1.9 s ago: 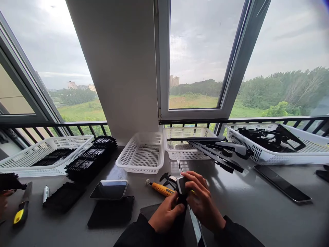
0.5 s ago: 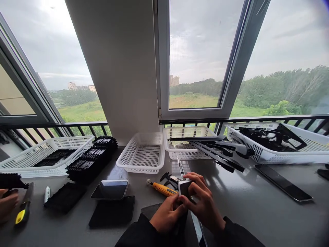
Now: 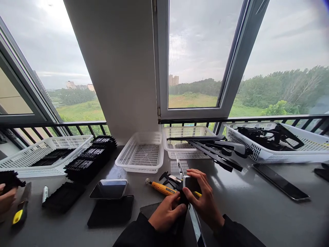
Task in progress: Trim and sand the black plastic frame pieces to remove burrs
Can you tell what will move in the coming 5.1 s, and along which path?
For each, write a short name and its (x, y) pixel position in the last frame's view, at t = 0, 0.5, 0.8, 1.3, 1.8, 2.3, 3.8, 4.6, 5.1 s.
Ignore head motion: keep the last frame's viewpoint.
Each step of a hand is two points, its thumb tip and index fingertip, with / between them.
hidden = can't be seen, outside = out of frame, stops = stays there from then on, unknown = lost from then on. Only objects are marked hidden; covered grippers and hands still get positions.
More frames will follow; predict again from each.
gray and white sanding block: (191, 185) (183, 192) (185, 191) (191, 184) (184, 191) (184, 190) (185, 192) (186, 190) (185, 189)
left hand: (190, 207)/(192, 202) (188, 203)/(191, 205) (188, 205)/(192, 203) (189, 205)/(193, 200) (190, 203)/(190, 206) (188, 204)/(190, 203) (188, 201)/(190, 200) (182, 195)/(186, 187) unknown
right hand: (186, 188)/(186, 178) (181, 194)/(179, 182) (182, 192)/(181, 182) (185, 187)/(186, 180) (181, 192)/(181, 184) (180, 193)/(179, 182) (182, 194)/(182, 178) (182, 191)/(182, 185) (181, 191)/(182, 187)

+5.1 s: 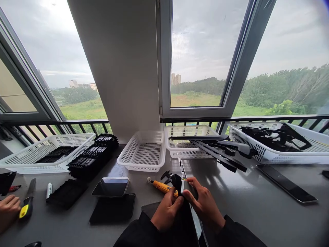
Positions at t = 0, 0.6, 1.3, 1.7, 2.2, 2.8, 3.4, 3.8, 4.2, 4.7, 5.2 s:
long black plastic frame piece: (183, 212) (185, 212) (183, 213) (182, 214) (178, 208) (177, 208) (178, 208) stops
right hand: (183, 190)/(184, 186) (183, 191)/(183, 185) (182, 193)/(181, 184) (182, 193)/(181, 184) (187, 187)/(186, 180) (185, 192)/(185, 185) stops

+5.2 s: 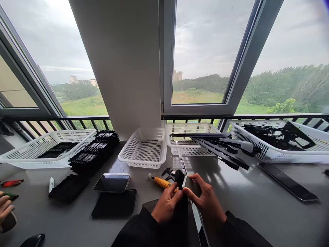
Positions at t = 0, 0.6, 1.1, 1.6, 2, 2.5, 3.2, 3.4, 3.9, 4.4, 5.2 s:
long black plastic frame piece: (180, 206) (174, 199) (173, 198) (173, 198) (176, 194) (175, 194) (177, 189) (179, 188) (176, 188) (170, 189) (177, 181)
gray and white sanding block: (189, 185) (186, 190) (185, 193) (183, 199) (185, 193) (184, 194) (181, 205) (185, 194) (184, 193) (180, 208) (185, 196)
left hand: (185, 190)/(189, 183) (175, 183)/(180, 180) (176, 182)/(181, 181) (177, 182)/(181, 182) (177, 182)/(185, 185) (175, 182)/(183, 185) (175, 179)/(186, 190) (179, 182)/(187, 191) (174, 180)/(183, 183) (165, 176)/(173, 186) (174, 182)/(184, 185)
right hand: (184, 187)/(186, 182) (180, 195)/(182, 184) (178, 198)/(181, 188) (177, 207)/(182, 196) (178, 199)/(185, 192) (177, 201)/(183, 191) (174, 211)/(180, 198) (178, 200)/(184, 191) (177, 199)/(183, 191) (172, 217)/(177, 204) (177, 206)/(181, 193)

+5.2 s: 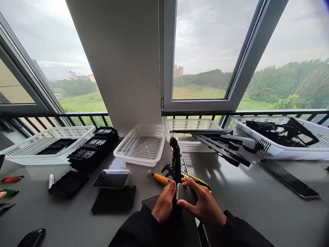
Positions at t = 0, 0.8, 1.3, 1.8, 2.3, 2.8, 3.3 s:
long black plastic frame piece: (177, 178) (181, 175) (181, 175) (180, 175) (180, 175) (181, 176) (184, 176)
gray and white sanding block: (185, 193) (188, 186) (187, 186) (186, 192) (190, 183) (188, 186) (186, 196)
left hand: (174, 179)/(183, 181) (177, 182)/(186, 193) (176, 181)/(186, 192) (175, 176)/(185, 179) (176, 178)/(185, 178) (173, 176)/(184, 181) (178, 179)/(187, 183)
right hand: (176, 202)/(180, 189) (180, 193)/(185, 184) (181, 189)/(186, 184) (178, 196)/(183, 189) (182, 187)/(188, 184) (184, 190)/(188, 185) (179, 201)/(183, 192)

